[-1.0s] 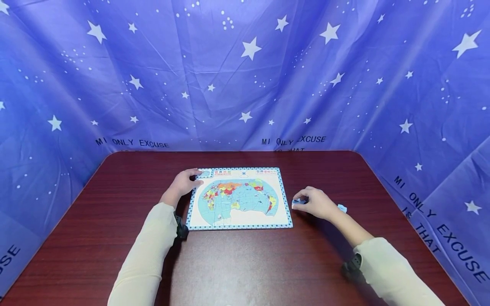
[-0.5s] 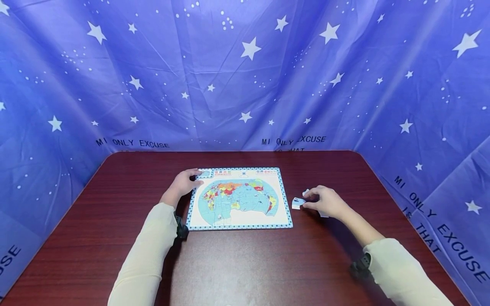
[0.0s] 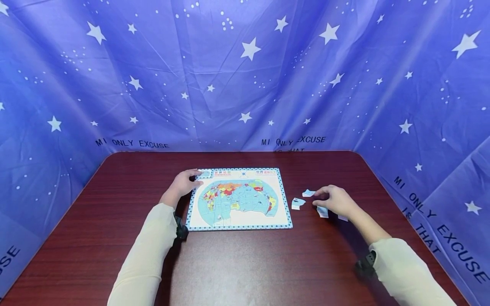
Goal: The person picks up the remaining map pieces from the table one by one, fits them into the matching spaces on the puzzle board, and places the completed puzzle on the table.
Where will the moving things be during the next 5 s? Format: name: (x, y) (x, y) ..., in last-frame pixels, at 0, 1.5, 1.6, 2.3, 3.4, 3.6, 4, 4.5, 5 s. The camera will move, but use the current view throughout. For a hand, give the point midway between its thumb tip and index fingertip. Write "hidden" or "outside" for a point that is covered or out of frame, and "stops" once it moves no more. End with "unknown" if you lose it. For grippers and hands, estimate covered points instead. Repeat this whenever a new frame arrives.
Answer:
small light blue map puzzle piece: (309, 193) (308, 193) (308, 193) (302, 196) (269, 214) (267, 216) stops
right hand: (319, 201) (312, 195) (312, 195) (306, 198) (273, 215) (270, 218) (266, 221) stops

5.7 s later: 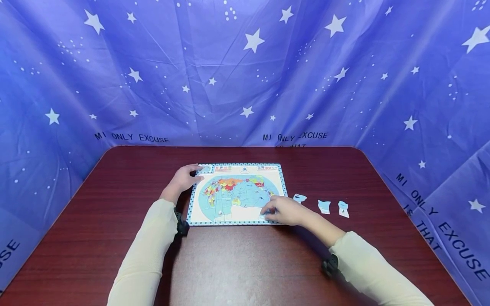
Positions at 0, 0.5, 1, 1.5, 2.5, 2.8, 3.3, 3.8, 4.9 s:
right hand: (267, 218) (268, 218) (269, 218) (269, 218) (291, 201) (299, 198) (302, 200) (300, 201) (298, 201)

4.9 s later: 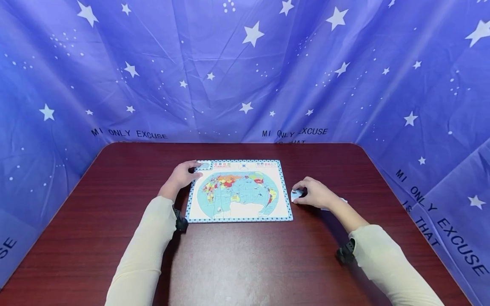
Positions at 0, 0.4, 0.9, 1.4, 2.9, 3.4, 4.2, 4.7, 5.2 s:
light blue map puzzle piece with dark mark: (296, 195) (295, 194) (289, 194) (282, 196) (262, 205) (257, 205) stops
right hand: (298, 198) (296, 197) (291, 196) (282, 198) (262, 208) (257, 210) (256, 208) (256, 209) (252, 214)

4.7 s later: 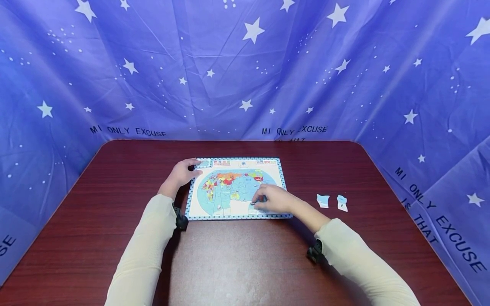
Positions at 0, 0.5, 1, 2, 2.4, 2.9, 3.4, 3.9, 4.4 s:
right hand: (256, 207) (252, 212) (253, 212) (257, 209) (261, 209) (263, 212) (277, 205) (302, 199) (319, 200)

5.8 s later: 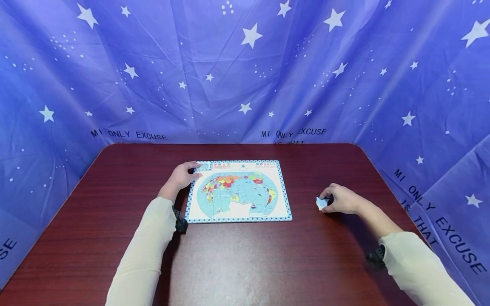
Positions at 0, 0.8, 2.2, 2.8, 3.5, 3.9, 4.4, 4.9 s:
squarish light blue map puzzle piece: (322, 203) (310, 199) (270, 198) (256, 203) (246, 206) stops
right hand: (326, 207) (315, 203) (273, 201) (259, 206) (248, 210) stops

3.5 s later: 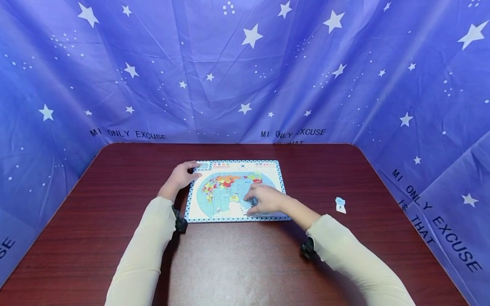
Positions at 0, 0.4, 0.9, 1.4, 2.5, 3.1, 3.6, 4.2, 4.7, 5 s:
right hand: (248, 210) (246, 211) (246, 212) (246, 213) (241, 216) (243, 215) (243, 215) (244, 214) (256, 207) (271, 201)

